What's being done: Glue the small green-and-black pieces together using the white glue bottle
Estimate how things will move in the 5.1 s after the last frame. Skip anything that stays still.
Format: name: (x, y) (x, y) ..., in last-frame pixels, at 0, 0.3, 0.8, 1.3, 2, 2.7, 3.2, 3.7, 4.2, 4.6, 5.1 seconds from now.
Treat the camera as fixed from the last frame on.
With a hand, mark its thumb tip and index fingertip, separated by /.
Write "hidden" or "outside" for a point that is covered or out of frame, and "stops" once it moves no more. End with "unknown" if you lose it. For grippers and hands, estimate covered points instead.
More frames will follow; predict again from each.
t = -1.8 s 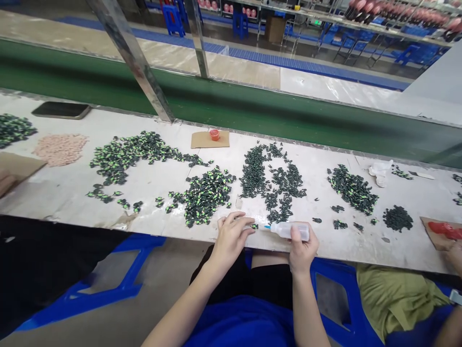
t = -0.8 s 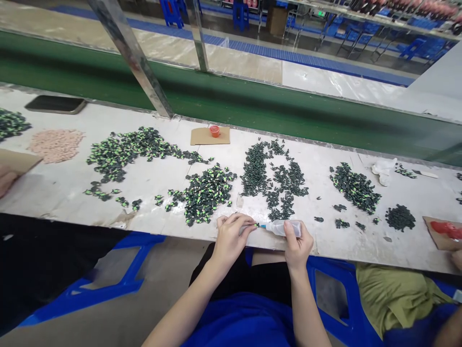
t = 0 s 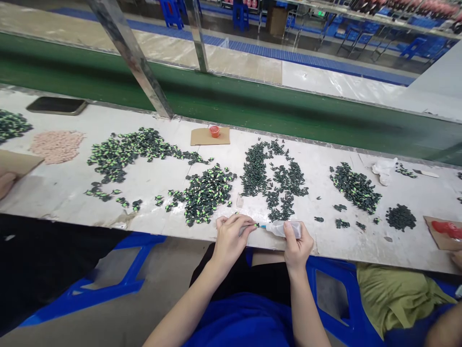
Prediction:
white glue bottle with blue tip: (284, 228) (286, 229) (268, 216) (256, 215) stops
small green-and-black piece: (257, 225) (257, 225) (254, 227) (245, 229) (251, 230) (258, 231) (258, 232) (258, 235) (259, 236) (261, 236) (297, 228)
small dark green piece: hidden hidden hidden hidden (295, 209) (267, 230) (262, 231) (262, 233) (261, 235) (263, 236) hidden
left hand: (253, 225)/(253, 225) (252, 224)/(253, 226) (248, 225)/(252, 228) (242, 230)/(246, 227) (246, 232)/(251, 232) (253, 233)/(262, 229) (253, 232)/(263, 231) (255, 235)/(265, 236) (257, 240)/(262, 237) (260, 240)/(262, 233) (233, 213)/(239, 212)
right hand: (286, 223)/(287, 234) (287, 222)/(289, 236) (262, 223)/(277, 208) (291, 218)/(287, 208) (296, 215)/(293, 215) (268, 231)/(271, 230) (263, 234)/(260, 230) (263, 236)/(262, 237) (264, 242)/(258, 244) (268, 240)/(266, 225) (301, 220)/(310, 208)

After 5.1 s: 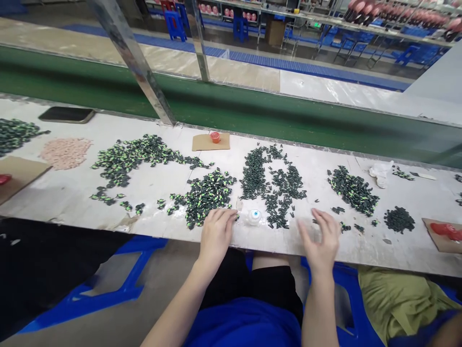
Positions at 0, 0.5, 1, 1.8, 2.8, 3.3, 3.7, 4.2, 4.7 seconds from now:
white glue bottle with blue tip: (255, 217) (267, 224) (283, 228) (270, 224) (271, 224) (281, 216) (255, 209) stops
small green-and-black piece: (295, 230) (329, 222) stops
small green-and-black piece: (236, 218) (241, 223) (245, 224) stops
left hand: (232, 216)/(238, 215) (241, 224)/(241, 222) (243, 225)/(244, 223) stops
right hand: (299, 221)/(308, 210) (259, 228)/(267, 221) (279, 226)/(282, 222) (269, 221)/(270, 223) (269, 221)/(271, 227) (275, 222)/(287, 222) (248, 214)/(255, 203) (297, 217)/(283, 209) (292, 218)/(282, 213)

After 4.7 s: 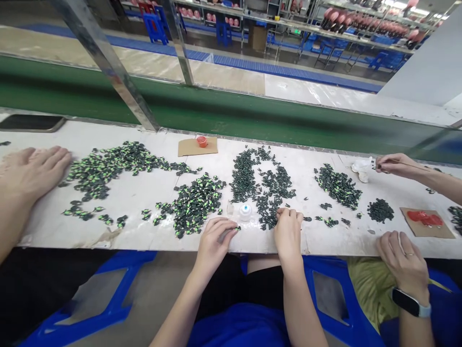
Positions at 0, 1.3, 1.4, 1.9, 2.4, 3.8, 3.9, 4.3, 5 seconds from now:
small green-and-black piece: (239, 228) (243, 234) (244, 233) (248, 235) (249, 237) hidden hidden (317, 217) (317, 217)
left hand: (235, 229)/(239, 228) (237, 236)/(246, 234) (239, 235)/(247, 234) (243, 239)/(250, 235) (246, 242)/(253, 240) (256, 245)/(262, 235) (256, 245)/(262, 237) (265, 245)/(266, 237) (231, 228)/(237, 220)
right hand: (283, 216)/(274, 213) (247, 237)/(243, 236) (247, 237)/(244, 239) (251, 240)/(249, 225) (249, 242)/(254, 229) (300, 222)/(299, 218) (294, 224)/(295, 223) (282, 229)/(281, 227) (241, 213)/(247, 205)

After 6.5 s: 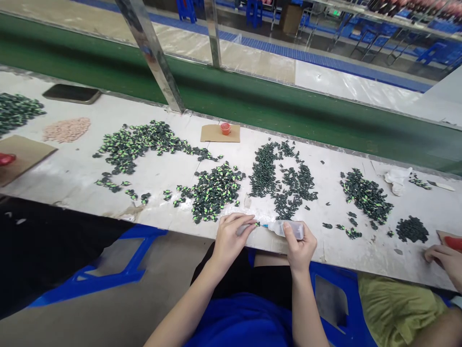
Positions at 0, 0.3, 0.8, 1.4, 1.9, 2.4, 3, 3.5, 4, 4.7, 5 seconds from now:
white glue bottle with blue tip: (288, 228) (304, 229) (322, 217) (326, 215) stops
small green-and-black piece: (257, 224) (258, 224) (257, 225) (262, 228) (266, 233) (265, 235) (267, 241) stops
small dark green piece: hidden hidden hidden (294, 227) (274, 234) (268, 236) (268, 240) stops
left hand: (254, 225)/(256, 221) (253, 225)/(256, 220) (254, 225)/(257, 224) (260, 230)/(261, 226) (261, 233)/(268, 228) (259, 236)/(270, 234) (262, 238)/(273, 240) (262, 239)/(274, 242) (261, 241)/(272, 243) (261, 239)/(270, 241) (261, 240)/(270, 245)
right hand: (285, 223)/(287, 235) (306, 226)/(303, 228) (309, 218)/(331, 214) (299, 228)/(293, 230) (277, 238)/(271, 230) (270, 240)/(269, 227) (269, 244)/(268, 229) (269, 245)/(270, 228) (265, 247)/(267, 228) (267, 244)/(269, 228) (268, 243)/(273, 232)

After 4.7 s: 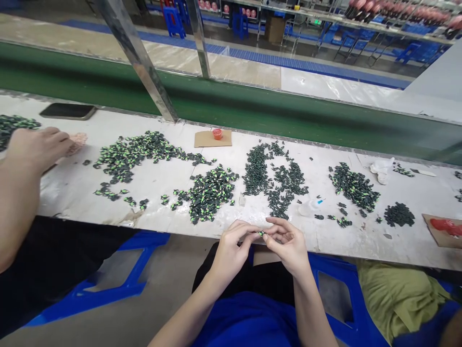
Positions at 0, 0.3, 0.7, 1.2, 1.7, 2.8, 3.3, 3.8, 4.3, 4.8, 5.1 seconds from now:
white glue bottle with blue tip: (314, 204) (314, 204) (314, 204) (314, 204) (312, 208) (278, 219) (278, 219) (277, 219) (311, 210) (312, 202) (312, 202)
small green-and-black piece: hidden hidden hidden (233, 203) (239, 210) (252, 219) stops
left hand: (256, 232)/(264, 233) (256, 232)/(265, 236) (262, 234)/(267, 232) (226, 203)/(236, 201) (237, 208)/(241, 211) (248, 218)/(249, 206) (248, 218)/(249, 208) (248, 217)/(249, 209) (248, 218)/(250, 213) (248, 219)/(252, 216) (249, 219)/(253, 217)
right hand: (262, 235)/(264, 222) (262, 234)/(267, 225) (266, 237)/(267, 226) (350, 207)/(349, 204) (299, 207)/(308, 202) (272, 213)/(273, 221) (273, 212)/(274, 223) (272, 213)/(274, 225) (305, 211)/(317, 211) (309, 215)/(310, 211) (287, 221)/(280, 221)

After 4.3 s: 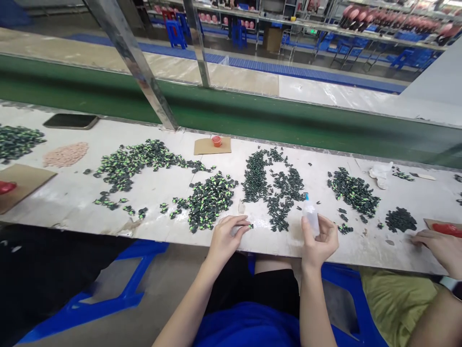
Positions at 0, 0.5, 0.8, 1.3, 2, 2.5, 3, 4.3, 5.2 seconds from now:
small green-and-black piece: (251, 226) (251, 227) (252, 227) (252, 228) (253, 222) (256, 228) (260, 231) hidden hidden
small dark green piece: hidden hidden hidden (286, 227) (266, 222) (258, 227) (262, 230) hidden hidden
left hand: (247, 225)/(249, 220) (247, 226)/(251, 224) (248, 227)/(252, 224) (247, 226)/(252, 227) (248, 225)/(254, 221) (251, 229)/(259, 227) (258, 234)/(265, 230) (228, 208)/(232, 208) (244, 212)/(246, 215)
right hand: (304, 219)/(317, 218) (308, 222)/(309, 218) (287, 228)/(280, 228) (291, 225)/(287, 229) (270, 222)/(266, 220) (259, 230)/(257, 230) (266, 235)/(263, 224) (330, 231)/(327, 231) (299, 219)/(308, 213)

